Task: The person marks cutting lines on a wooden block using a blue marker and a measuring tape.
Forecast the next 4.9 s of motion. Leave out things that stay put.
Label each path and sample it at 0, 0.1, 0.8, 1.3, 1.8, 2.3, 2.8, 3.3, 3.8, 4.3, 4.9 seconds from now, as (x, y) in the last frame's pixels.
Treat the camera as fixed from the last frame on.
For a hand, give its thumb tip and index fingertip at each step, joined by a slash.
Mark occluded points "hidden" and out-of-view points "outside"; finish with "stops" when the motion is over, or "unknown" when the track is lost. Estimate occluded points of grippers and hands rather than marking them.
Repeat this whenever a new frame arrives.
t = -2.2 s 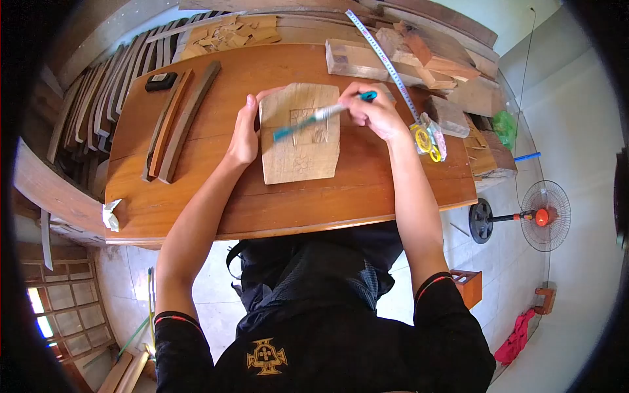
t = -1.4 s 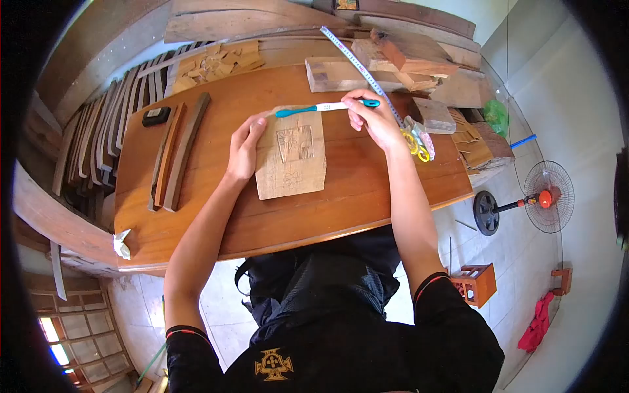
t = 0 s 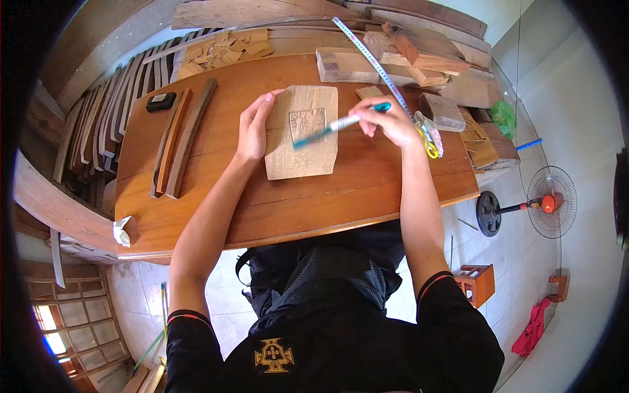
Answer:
teal and white toothbrush: (343, 123) (339, 115) (340, 126) (341, 105) (341, 93) (336, 91) (331, 102) (329, 104) (328, 109) (327, 124) (328, 105)
right hand: (358, 114)/(350, 115) (358, 108)/(351, 111) (357, 111)/(351, 115) (362, 98)/(354, 102) (364, 92)/(356, 93) (359, 91)/(350, 91) (354, 97)/(345, 98) (352, 99)/(343, 100) (349, 101)/(340, 105) (348, 109)/(341, 115) (351, 101)/(342, 104)

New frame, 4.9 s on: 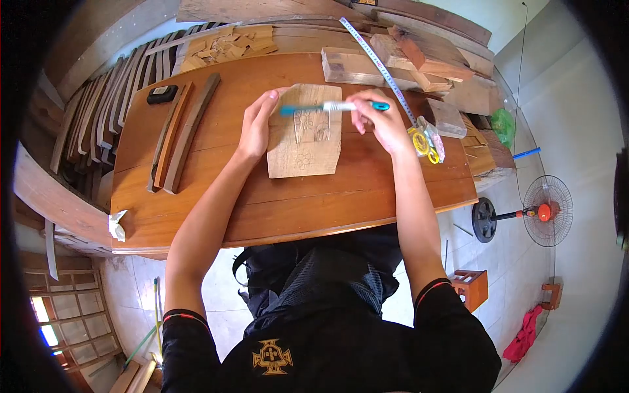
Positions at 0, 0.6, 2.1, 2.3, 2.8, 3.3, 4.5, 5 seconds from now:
teal and white toothbrush: (334, 106) (334, 95) (321, 115) (324, 121) (327, 110) (331, 95) (337, 110) (341, 101)
left hand: (274, 92)/(291, 92) (270, 91)/(289, 92) (250, 90)/(289, 91) stops
right hand: (357, 103)/(348, 105) (353, 99)/(345, 98) (342, 110)/(332, 111) (346, 110)/(338, 111) (349, 105)/(340, 105) (353, 96)/(344, 97) (360, 106)/(351, 107) (364, 100)/(353, 100)

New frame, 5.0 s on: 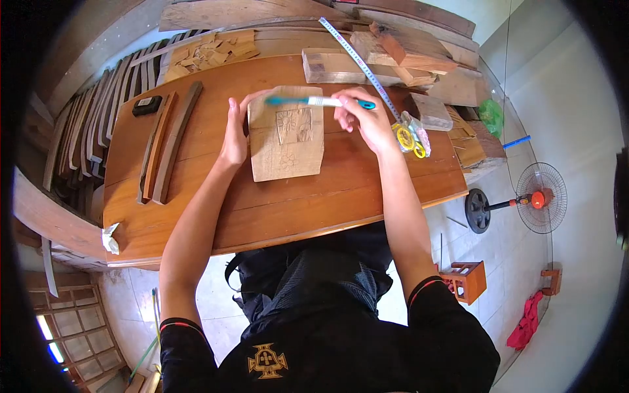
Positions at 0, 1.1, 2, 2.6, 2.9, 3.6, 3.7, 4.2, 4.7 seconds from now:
teal and white toothbrush: (320, 101) (331, 98) (324, 117) (326, 106) (331, 96) (320, 104) (327, 97) (345, 105) (334, 103)
left hand: (230, 97)/(272, 92) (233, 97)/(271, 93) (234, 96)/(271, 93) (261, 100)/(272, 94) (263, 101)/(273, 94) (252, 97)/(271, 94) (249, 96)/(271, 94) (252, 97)/(271, 94) (254, 97)/(272, 95)
right hand: (343, 98)/(333, 100) (351, 99)/(341, 101) (349, 104)/(339, 107) (350, 101)/(339, 104) (353, 94)/(343, 97) (344, 100)/(335, 103) (350, 94)/(340, 96) (366, 98)/(357, 101) (356, 101)/(346, 103)

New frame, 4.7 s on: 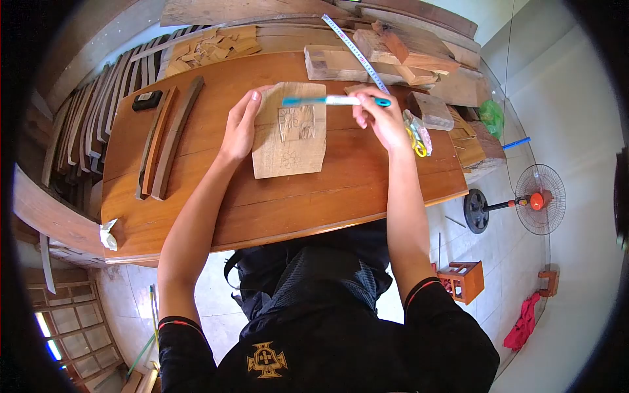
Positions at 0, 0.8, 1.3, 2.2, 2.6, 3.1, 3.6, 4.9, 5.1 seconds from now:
teal and white toothbrush: (337, 100) (348, 92) (352, 99) (361, 94) (366, 94) (365, 92) (347, 99) (349, 94) (347, 114)
right hand: (359, 98)/(349, 100) (368, 95)/(359, 97) (375, 94)/(366, 98) (398, 82)/(377, 94) (406, 81)/(384, 94) (403, 81)/(382, 91) (383, 81)/(364, 94) (383, 82)/(361, 97) (376, 86)/(361, 105)

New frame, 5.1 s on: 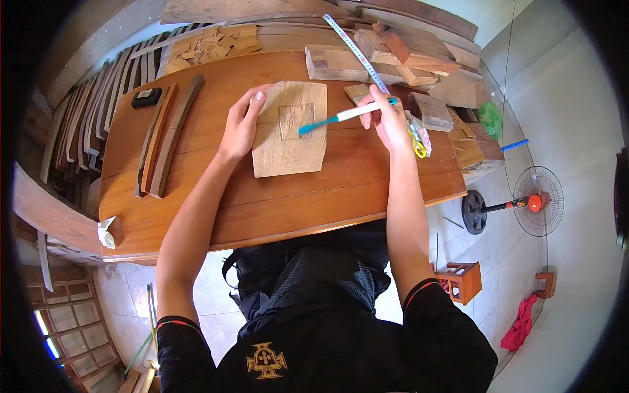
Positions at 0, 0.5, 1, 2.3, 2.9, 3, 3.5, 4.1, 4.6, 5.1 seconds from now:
teal and white toothbrush: (348, 114) (358, 115) (357, 99) (341, 107) (346, 112) (348, 134) (362, 129) (355, 130) (348, 121) (352, 127)
right hand: (378, 87)/(362, 105) (384, 85)/(371, 104) (389, 83)/(374, 100) (373, 86)/(357, 104) (370, 91)/(359, 111) (368, 94)/(359, 115) (378, 92)/(370, 113) (370, 95)/(364, 116) (367, 91)/(360, 112) (373, 88)/(364, 110)

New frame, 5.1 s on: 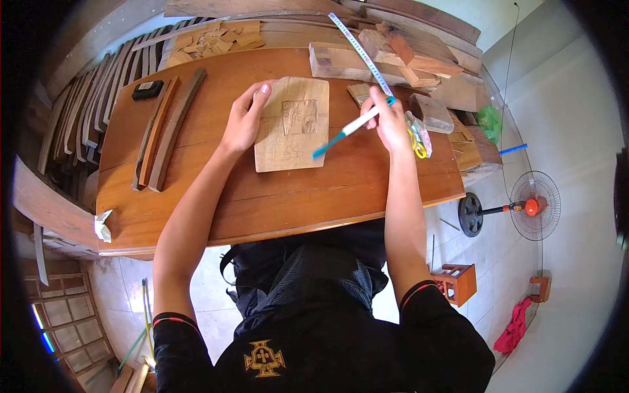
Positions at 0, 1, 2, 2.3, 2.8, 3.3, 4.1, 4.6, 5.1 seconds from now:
teal and white toothbrush: (355, 126) (336, 122) (319, 124) (336, 125) (323, 108) (320, 100) (320, 96) (318, 108) (321, 95)
left hand: (267, 86)/(279, 85) (265, 86)/(278, 87) (265, 86)/(279, 85) (265, 86)/(279, 85) (256, 83)/(281, 84) (255, 83)/(281, 84) (252, 87)/(282, 83) (247, 83)/(282, 82) (244, 83)/(283, 82)
right hand: (377, 88)/(368, 109) (360, 92)/(351, 110) (346, 92)/(338, 109) (364, 87)/(356, 105) (350, 103)/(337, 102) (348, 102)/(336, 102) (343, 96)/(333, 94) stops

